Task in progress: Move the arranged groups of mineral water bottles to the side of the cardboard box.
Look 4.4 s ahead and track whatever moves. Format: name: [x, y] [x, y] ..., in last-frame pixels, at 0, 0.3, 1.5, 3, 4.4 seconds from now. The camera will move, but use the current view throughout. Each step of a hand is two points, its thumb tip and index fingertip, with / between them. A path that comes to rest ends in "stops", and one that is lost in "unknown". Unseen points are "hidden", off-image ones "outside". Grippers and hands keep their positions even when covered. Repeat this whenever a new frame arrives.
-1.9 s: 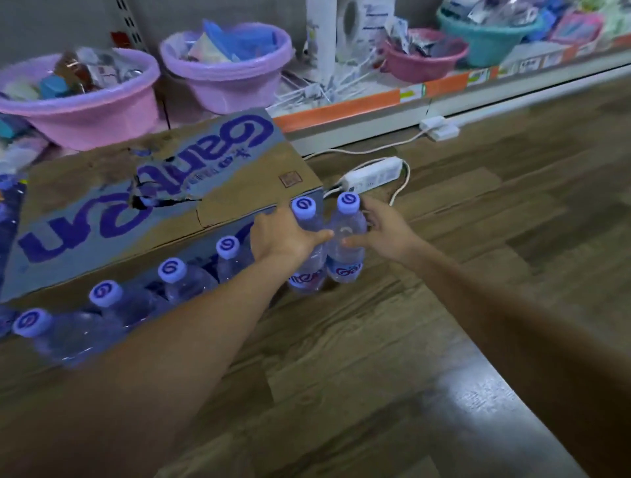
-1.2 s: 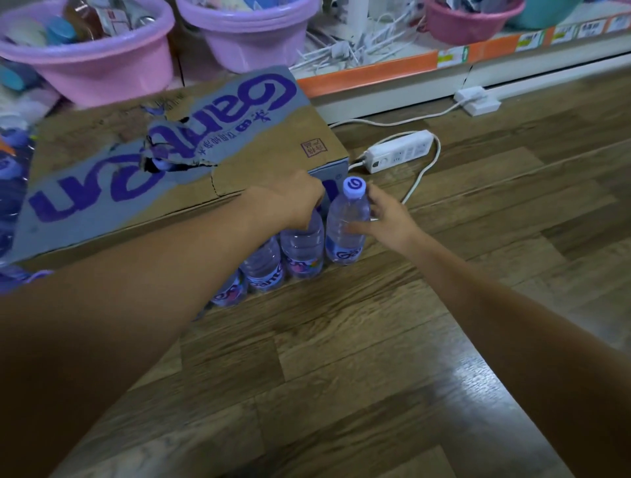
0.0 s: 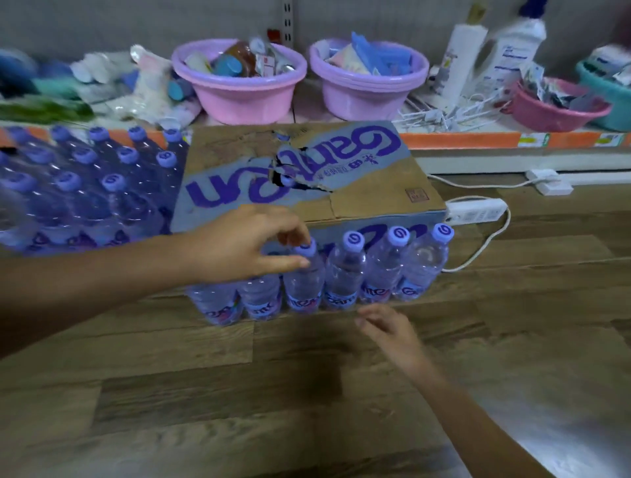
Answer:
clear water bottle with blue cap: [87, 215] [87, 215] [71, 260] [211, 328] [206, 332]
clear water bottle with blue cap: [133, 212] [133, 212] [124, 255] [257, 323] hidden
left hand: [317, 267]/[309, 248] [99, 234]/[91, 226] [82, 246]/[74, 221] [220, 346]/[206, 298] outside
right hand: [353, 325]/[355, 319] [161, 314]/[161, 312] [90, 260]/[110, 225] [244, 334]/[255, 291] [61, 248]/[50, 239]

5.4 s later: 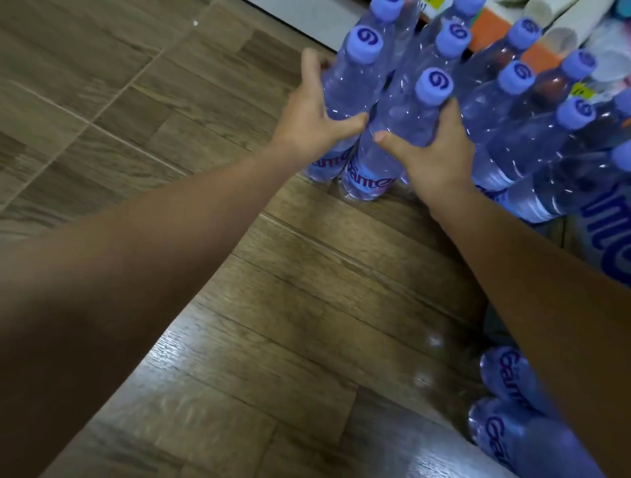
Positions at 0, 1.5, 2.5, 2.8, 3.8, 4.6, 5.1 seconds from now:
clear water bottle with blue cap: [343, 103] outside outside outside outside stops
clear water bottle with blue cap: [399, 136] outside outside outside hidden hidden hidden
clear water bottle with blue cap: [532, 148] [532, 148] [532, 148] [532, 148] [532, 148] [531, 160] [539, 229]
clear water bottle with blue cap: [572, 184] [572, 184] [572, 184] [572, 184] [572, 184] [561, 186] [598, 221]
left hand: [365, 114]/[328, 77] outside outside outside [590, 239]/[567, 182] [550, 158]/[542, 113] [576, 204]/[543, 172]

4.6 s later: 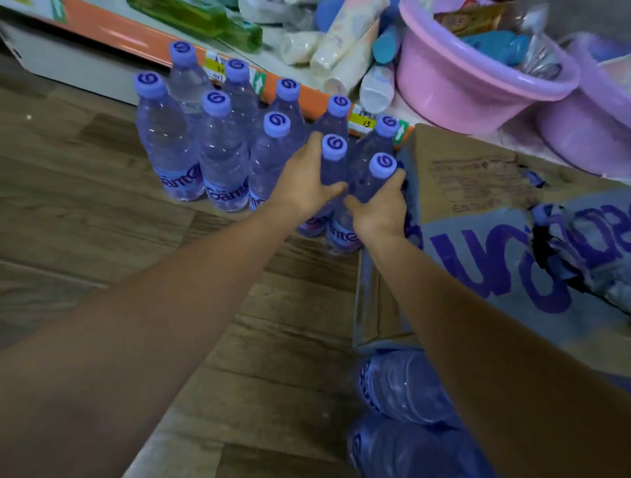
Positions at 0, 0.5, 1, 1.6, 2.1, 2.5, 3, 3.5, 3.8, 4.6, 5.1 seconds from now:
clear water bottle with blue cap: [323, 187] [309, 241] outside outside outside outside outside outside stops
clear water bottle with blue cap: [362, 202] [363, 227] outside outside outside outside stops
clear water bottle with blue cap: [224, 153] [224, 153] [224, 153] [224, 153] [224, 153] [224, 153] [224, 153] [224, 153] [224, 153] [230, 157] [222, 189]
clear water bottle with blue cap: [270, 158] [270, 158] [270, 158] [270, 158] [270, 158] [270, 158] [270, 158] [270, 158] [270, 158] [261, 176] [260, 219]
left hand: [343, 182]/[326, 148] [344, 219]/[313, 198] unknown
right hand: [351, 192]/[396, 166] [346, 217]/[383, 188] outside outside outside outside outside outside [484, 285]/[514, 248] [245, 148]/[252, 144] [235, 215]/[267, 185]

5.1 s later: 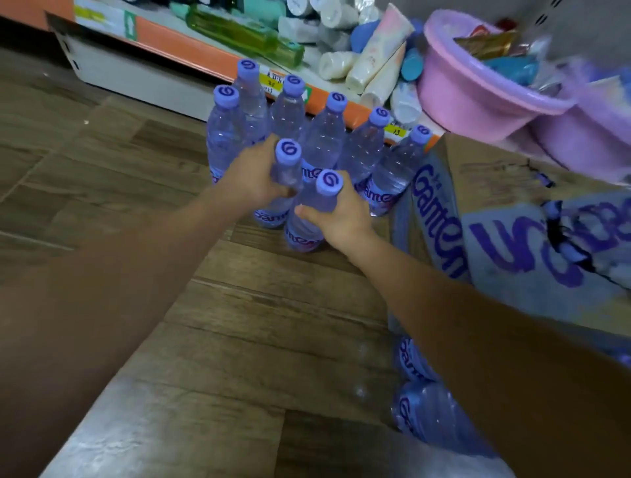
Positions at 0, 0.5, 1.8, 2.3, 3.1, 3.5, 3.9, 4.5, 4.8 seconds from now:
clear water bottle with blue cap: [279, 184] [362, 412] outside outside outside outside outside outside outside
clear water bottle with blue cap: [314, 210] outside outside outside outside stops
left hand: [297, 191]/[284, 153] [396, 429]/[365, 364] outside outside outside/[488, 458] outside/[481, 462] outside/[490, 471] outside/[499, 476] outside
right hand: [298, 205]/[321, 180] outside outside/[550, 471] outside/[541, 472] outside/[537, 462] outside/[533, 463] outside outside outside

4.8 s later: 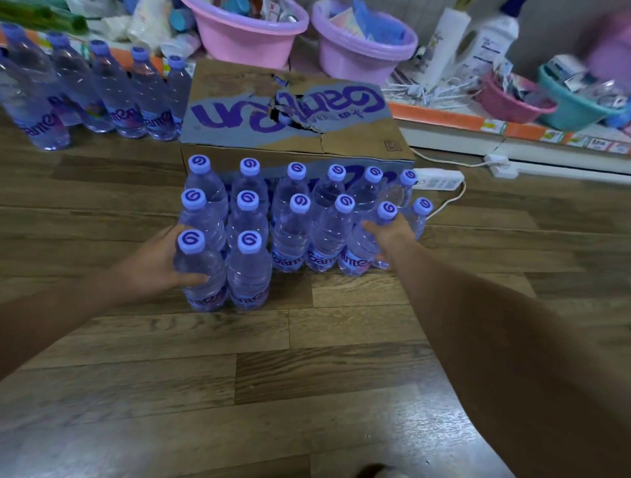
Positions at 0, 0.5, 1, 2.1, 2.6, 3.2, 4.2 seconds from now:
clear water bottle with blue cap: [367, 239] [359, 233] [364, 235] [374, 226] stops
clear water bottle with blue cap: [30, 103] [30, 103] [30, 103] [30, 103] [30, 103] [30, 103] [8, 86]
left hand: [211, 279]/[213, 236] [201, 280]/[197, 240] [209, 276]/[207, 233] [212, 278]/[195, 240] [214, 276]/[195, 241] [153, 183]/[132, 164] [31, 80]/outside
right hand: [359, 218]/[375, 215] [353, 218]/[366, 214] [364, 236]/[371, 219] [350, 228]/[389, 203] [228, 276]/[254, 234] [252, 224]/[262, 189] [156, 87]/[154, 74]

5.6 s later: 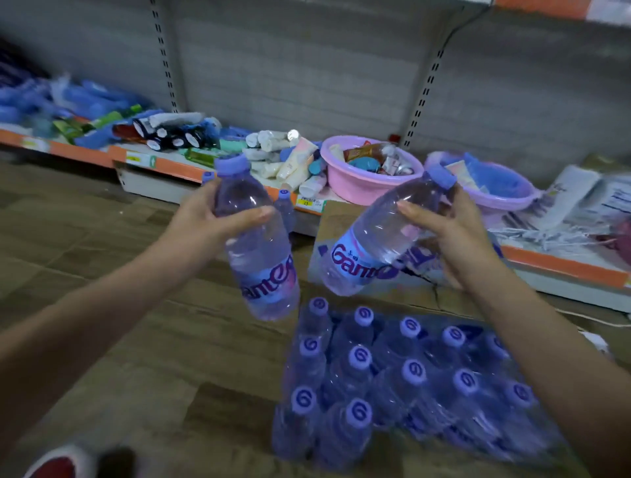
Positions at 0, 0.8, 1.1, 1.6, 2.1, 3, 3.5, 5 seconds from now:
clear water bottle with blue cap: [256, 239] outside [422, 477] outside [419, 476] [422, 474] [442, 477] hidden
clear water bottle with blue cap: [385, 232] outside outside outside [461, 474] outside outside hidden
left hand: [277, 219]/[266, 192] [465, 468]/[444, 405] outside/[430, 430] [435, 475]/[409, 425] [427, 462]/[408, 420] [430, 465]/[411, 412] [388, 321]/[380, 306] [262, 214]/[258, 193]
right hand: [396, 207]/[412, 180] [486, 470]/[492, 421] outside/[467, 432] outside/[463, 431] [443, 468]/[460, 419] [445, 470]/[459, 415] [484, 362]/[479, 334] [266, 217]/[285, 206]

